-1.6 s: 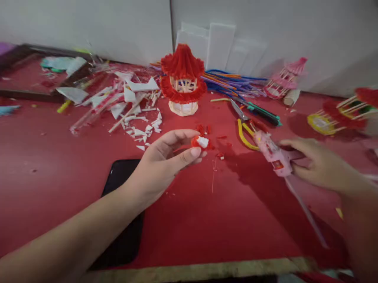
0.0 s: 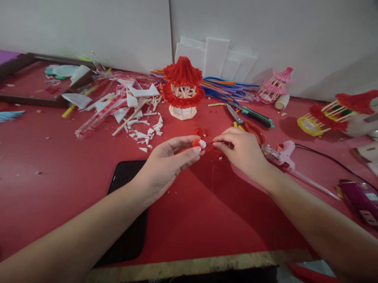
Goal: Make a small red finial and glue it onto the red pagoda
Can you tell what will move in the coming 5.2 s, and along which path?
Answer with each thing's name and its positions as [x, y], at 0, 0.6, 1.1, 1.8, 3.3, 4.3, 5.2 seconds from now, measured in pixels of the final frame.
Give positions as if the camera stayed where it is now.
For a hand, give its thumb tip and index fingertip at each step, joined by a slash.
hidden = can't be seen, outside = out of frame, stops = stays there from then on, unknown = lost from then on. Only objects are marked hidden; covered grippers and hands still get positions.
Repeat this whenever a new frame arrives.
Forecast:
small red and white foam finial: [200, 144] [201, 147] [201, 147] [205, 149] [205, 148] [214, 183] [210, 182]
short red pipe cleaner piece: hidden [218, 140] [216, 143] [209, 154] [211, 154] [213, 190] [208, 189]
left hand: [203, 149]/[199, 141] [195, 146]/[195, 140] [199, 148]/[199, 141] [204, 155]/[202, 145] [206, 153]/[203, 144] [213, 186]/[216, 175] [209, 184]/[213, 174]
right hand: [215, 143]/[213, 144] [224, 142]/[217, 138] [224, 147]/[216, 143] [215, 157]/[208, 159] [218, 154]/[217, 156] [218, 184]/[219, 175] [213, 184]/[215, 175]

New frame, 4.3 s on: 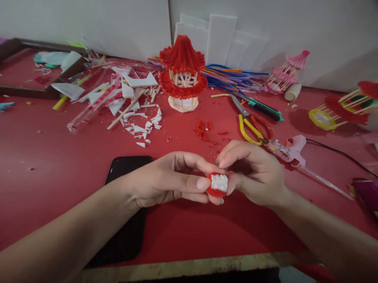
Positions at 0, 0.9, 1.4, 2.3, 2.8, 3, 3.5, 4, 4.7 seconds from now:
small red and white foam finial: [217, 185] [213, 183] [213, 191] [208, 152] [202, 143] [204, 142] [204, 145] stops
short red pipe cleaner piece: [216, 193] [211, 190] [212, 199] [209, 157] [203, 147] [204, 147] hidden hidden hidden
short red pipe cleaner piece: [210, 126] [210, 126] [210, 126] [210, 126] [216, 121] [219, 118] [214, 144] [209, 152] [211, 154]
left hand: [217, 189]/[220, 175] [212, 186]/[216, 174] [213, 194]/[216, 182] [207, 158]/[206, 147] [194, 146]/[198, 136] [196, 146]/[201, 135] [207, 149]/[204, 139] [210, 153]/[205, 143] [209, 151]/[207, 142]
right hand: [223, 186]/[223, 175] [216, 184]/[218, 174] [221, 195]/[217, 176] [225, 122]/[218, 118] [222, 125]/[217, 124] [228, 121]/[223, 121] [228, 148]/[222, 151] [223, 155]/[213, 159] [219, 157]/[220, 159]

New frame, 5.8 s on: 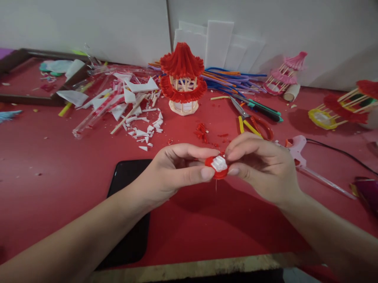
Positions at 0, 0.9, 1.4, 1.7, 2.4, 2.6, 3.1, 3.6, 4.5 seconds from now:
small red and white foam finial: [217, 166] [224, 203] [220, 176] [218, 164] [219, 168] [219, 168] [221, 177] [220, 189] [219, 169]
short red pipe cleaner piece: [221, 175] [224, 214] [221, 185] [218, 171] [218, 175] [218, 175] [219, 184] [217, 197] hidden
left hand: [220, 172]/[217, 155] [220, 211]/[232, 190] [216, 180]/[222, 163] [216, 170]/[215, 154] [218, 170]/[219, 157] [217, 170]/[220, 157] [221, 174]/[224, 164] [220, 185]/[224, 178] [212, 160]/[217, 159]
right hand: [224, 170]/[229, 163] [227, 204]/[232, 189] [231, 182]/[232, 168] [226, 179]/[232, 176] [229, 180]/[226, 178] [228, 182]/[226, 181] [225, 184]/[236, 182] [224, 190]/[231, 179] [218, 177]/[230, 171]

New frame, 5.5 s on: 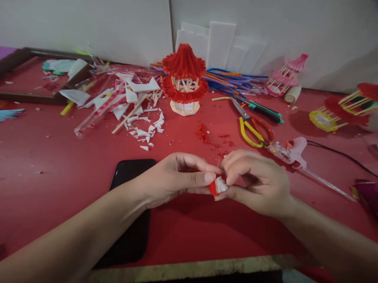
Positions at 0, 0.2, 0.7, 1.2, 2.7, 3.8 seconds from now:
small red and white foam finial: [219, 186] [218, 187] [217, 184] [220, 169] [204, 154] [211, 151]
pink hot glue gun: [291, 153] [291, 153] [291, 153] [291, 153] [289, 157] [287, 170]
left hand: [220, 180]/[222, 172] [221, 181]/[221, 176] [222, 178]/[220, 176] [222, 174]/[221, 163] [214, 162]/[209, 149] [215, 158]/[214, 140]
right hand: [214, 194]/[229, 188] [214, 197]/[228, 189] [213, 194]/[231, 182] [218, 179]/[235, 168] [307, 157]/[293, 149] [263, 171]/[256, 161]

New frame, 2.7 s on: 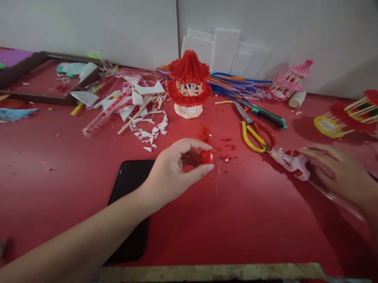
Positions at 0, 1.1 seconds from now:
pink hot glue gun: [292, 163] [288, 177]
left hand: [215, 165]/[210, 152] [216, 162]/[216, 144]
right hand: [310, 163]/[296, 154] [264, 176]/[257, 166]

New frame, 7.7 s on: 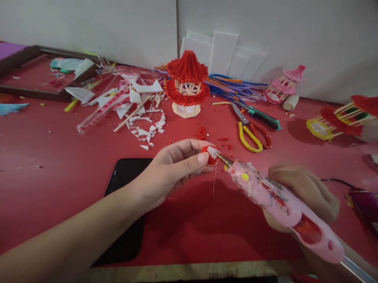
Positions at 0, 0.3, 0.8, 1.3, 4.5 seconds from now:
pink hot glue gun: [282, 205] [283, 202] [283, 209] [285, 213] [289, 202]
left hand: [213, 155]/[212, 152] [210, 155]/[212, 149] [214, 164]/[218, 150] [213, 163]/[216, 149] [210, 167]/[220, 145]
right hand: [268, 184]/[269, 184] [269, 182]/[265, 178] [264, 185]/[264, 179] [268, 186]/[269, 189] [277, 188]/[272, 189]

